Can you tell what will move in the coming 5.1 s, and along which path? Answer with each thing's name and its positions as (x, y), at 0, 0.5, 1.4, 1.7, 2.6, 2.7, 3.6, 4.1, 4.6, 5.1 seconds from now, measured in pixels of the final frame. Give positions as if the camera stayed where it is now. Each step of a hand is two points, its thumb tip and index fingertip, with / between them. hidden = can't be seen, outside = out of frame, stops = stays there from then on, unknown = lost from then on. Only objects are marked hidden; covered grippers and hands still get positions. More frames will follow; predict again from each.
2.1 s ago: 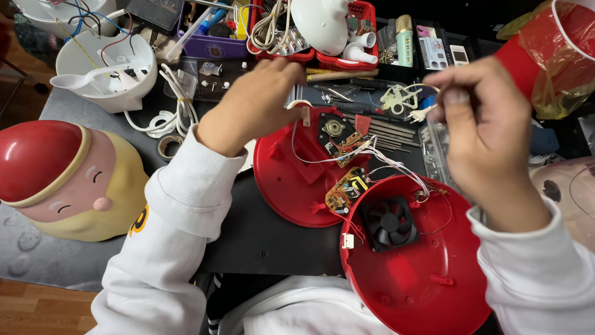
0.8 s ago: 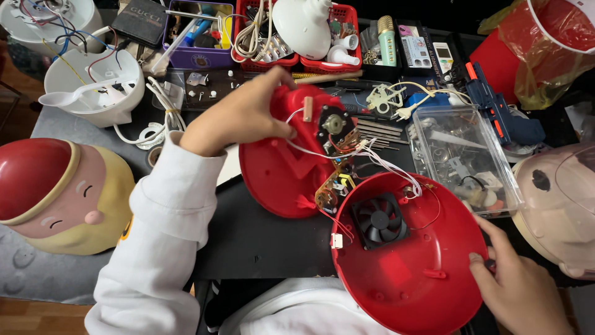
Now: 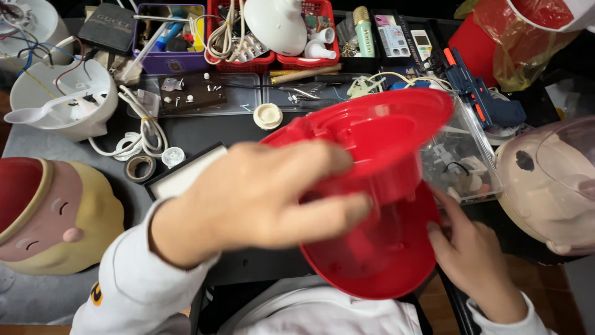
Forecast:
red round molded cover with circuit boards: (358, 140) (370, 206) (365, 217) (363, 218) (362, 210) (362, 209) (361, 205) (360, 198) (368, 185) (362, 181)
red bowl-shaped base with black fan: (370, 237) (370, 237) hidden hidden hidden (364, 220) hidden hidden hidden (358, 196)
screwdriver with black and red handle: hidden hidden hidden hidden (465, 238) (468, 238) (445, 229) (456, 216) (464, 202) (451, 191)
left hand: (336, 187)/(362, 193) (376, 278)/(389, 282) (367, 291)/(391, 298) (353, 310)/(387, 280) (352, 268)/(354, 266) (352, 271)/(355, 267) (302, 186)/(291, 139) (289, 175)/(301, 139) (302, 151)/(321, 122) (301, 143)/(322, 122)
right hand: (434, 226)/(428, 183) (429, 237)/(426, 210) (434, 233)/(422, 197) (446, 223)/(439, 191) (438, 222)/(436, 212) (440, 221)/(439, 214) (424, 215)/(419, 187) (438, 202)/(428, 174) (452, 198)/(434, 163) (434, 184)/(422, 161)

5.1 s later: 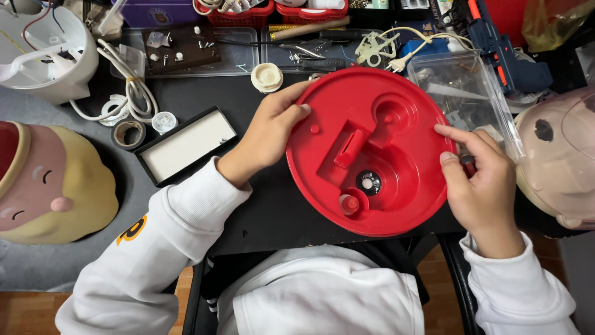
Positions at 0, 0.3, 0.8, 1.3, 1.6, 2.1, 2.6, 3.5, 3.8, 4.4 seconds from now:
screwdriver with black and red handle: (468, 163) (473, 161) (471, 165) (477, 167) (481, 171) (484, 161) (483, 159) (478, 164) (478, 163) (484, 153)
left hand: (304, 108)/(329, 85) (307, 105)/(331, 81) (310, 113)/(325, 83) (311, 116)/(326, 89) (309, 116)/(325, 94) (309, 110)/(323, 91) (314, 114)/(325, 93) (317, 119)/(330, 89) (316, 119)/(330, 86) (309, 112)/(324, 93)
right hand: (449, 155)/(437, 130) (453, 151)/(441, 126) (454, 148)/(446, 124) (459, 151)/(461, 125) (460, 153)/(463, 129) (460, 144)/(465, 125) (461, 142)/(460, 130) (459, 148)/(454, 126) (460, 149)/(452, 127) (462, 138)/(451, 121)

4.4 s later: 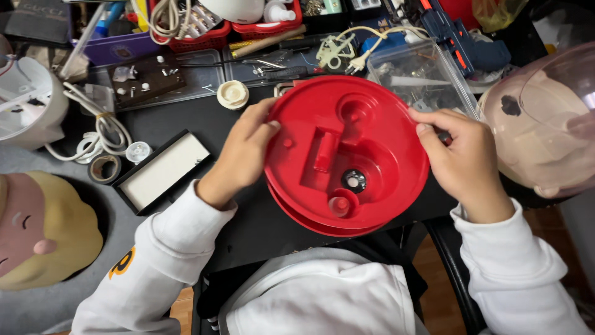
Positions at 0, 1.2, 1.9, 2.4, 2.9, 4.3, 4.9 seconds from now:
red round molded cover with circuit boards: (347, 152) (319, 150) (293, 161) (294, 163) (304, 159) (316, 167) (322, 164)
screwdriver with black and red handle: (444, 139) (435, 145) (415, 169) hidden hidden (466, 169) (428, 187)
left hand: (272, 123)/(286, 102) (261, 113)/(275, 93) (252, 99)/(237, 98) (223, 138)/(227, 113) (228, 126)/(237, 95) (248, 117)/(260, 82) (269, 137)/(283, 80)
right hand: (421, 127)/(409, 111) (406, 139)/(392, 130) (403, 174)/(387, 179) (378, 168)/(368, 160) (384, 170)/(382, 173) (378, 236)/(384, 217) (339, 251)/(350, 235)

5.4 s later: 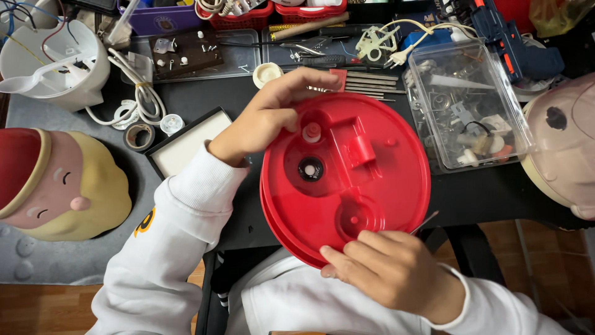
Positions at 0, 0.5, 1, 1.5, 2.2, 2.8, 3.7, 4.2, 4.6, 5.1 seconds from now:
red round molded cover with circuit boards: (346, 177) (346, 181) (348, 182) (347, 187) (352, 156) (364, 152) (345, 148) (340, 155) (353, 157) (370, 149)
red bowl-shaped base with black fan: (337, 191) (337, 191) (337, 191) (337, 191) (351, 169) (344, 187) stops
screwdriver with black and red handle: (421, 225) (412, 238) (432, 227) (435, 184) (437, 146) (476, 135) (464, 156) (438, 215) (432, 218) (440, 219)
left hand: (291, 127)/(333, 84) (290, 128)/(340, 105) (304, 110)/(329, 94) (314, 123)/(327, 91) (302, 228)/(298, 132) (299, 215)/(288, 114) (261, 176)/(235, 93) (258, 180)/(250, 91) (275, 189)/(273, 97) (296, 187)/(289, 104)
right hand: (319, 266)/(325, 249) (322, 263)/(306, 256) (333, 284)/(329, 257) (402, 180)/(407, 143) (421, 134)/(410, 110) (449, 125)/(428, 104) (432, 144)/(414, 136) (393, 257)/(403, 160) (378, 244)/(416, 162) (388, 225)/(447, 180)

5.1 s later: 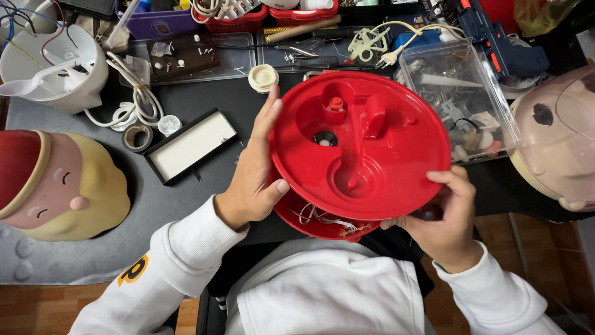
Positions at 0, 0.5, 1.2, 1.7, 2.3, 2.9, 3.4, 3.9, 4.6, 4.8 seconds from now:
red round molded cover with circuit boards: (360, 145) (358, 145) (374, 128) (390, 116) (405, 107) (415, 93) (393, 104) (407, 112) (446, 87) (454, 82)
red bowl-shaped base with black fan: (337, 177) (337, 177) (337, 177) (337, 177) (337, 177) (351, 165) (351, 161) (352, 160) (339, 160) (334, 160)
screwdriver with black and red handle: (430, 213) (430, 218) (444, 211) (505, 185) hidden hidden (454, 188) hidden hidden hidden
left hand: (288, 182)/(280, 102) (286, 186)/(282, 102) (314, 189)/(310, 95) (307, 169)/(321, 131) (309, 145)/(283, 63) (281, 154)/(294, 105) (285, 149)/(284, 112) (285, 150)/(292, 119) (286, 156)/(301, 125) (286, 160)/(303, 126)
right hand: (381, 221)/(436, 175) (390, 219)/(430, 182) (404, 216)/(454, 175) (476, 151)/(486, 165) (476, 132)/(471, 126) (471, 147)/(480, 119) (405, 175)/(435, 154) (445, 168)/(454, 162) (515, 140)/(508, 143) (511, 146)/(517, 142)

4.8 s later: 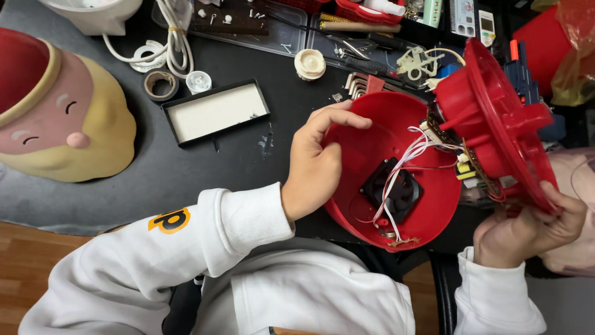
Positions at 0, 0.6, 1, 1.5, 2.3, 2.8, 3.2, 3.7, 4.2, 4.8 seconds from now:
red round molded cover with circuit boards: (502, 126) (507, 135) (507, 139) (546, 121) (459, 140) (422, 151) (406, 154) (471, 148) (514, 125) (503, 114)
red bowl-shaped base with black fan: (390, 170) (394, 178) (395, 180) (393, 175) (390, 187) (381, 196) (407, 179) (421, 178) (438, 176) (438, 176)
screwdriver with black and red handle: hidden hidden hidden (525, 217) hidden hidden (508, 218) (543, 223) (583, 230) (587, 214)
left hand: (329, 155)/(364, 126) (328, 153)/(357, 123) (324, 150)/(353, 118) (324, 147)/(352, 110) (325, 147)/(347, 107) (345, 131)/(342, 104) (366, 220)/(366, 179) (335, 133)/(346, 97) (395, 109)/(406, 32) (435, 175)/(422, 131)
right hand: (540, 201)/(545, 198) (521, 192)/(539, 217) (537, 197)/(555, 202) (583, 225)/(594, 169) (470, 197)/(505, 221) (409, 238)/(413, 234) (440, 257)/(415, 250) (482, 231)/(480, 229) (549, 185)/(547, 198) (530, 183)/outside

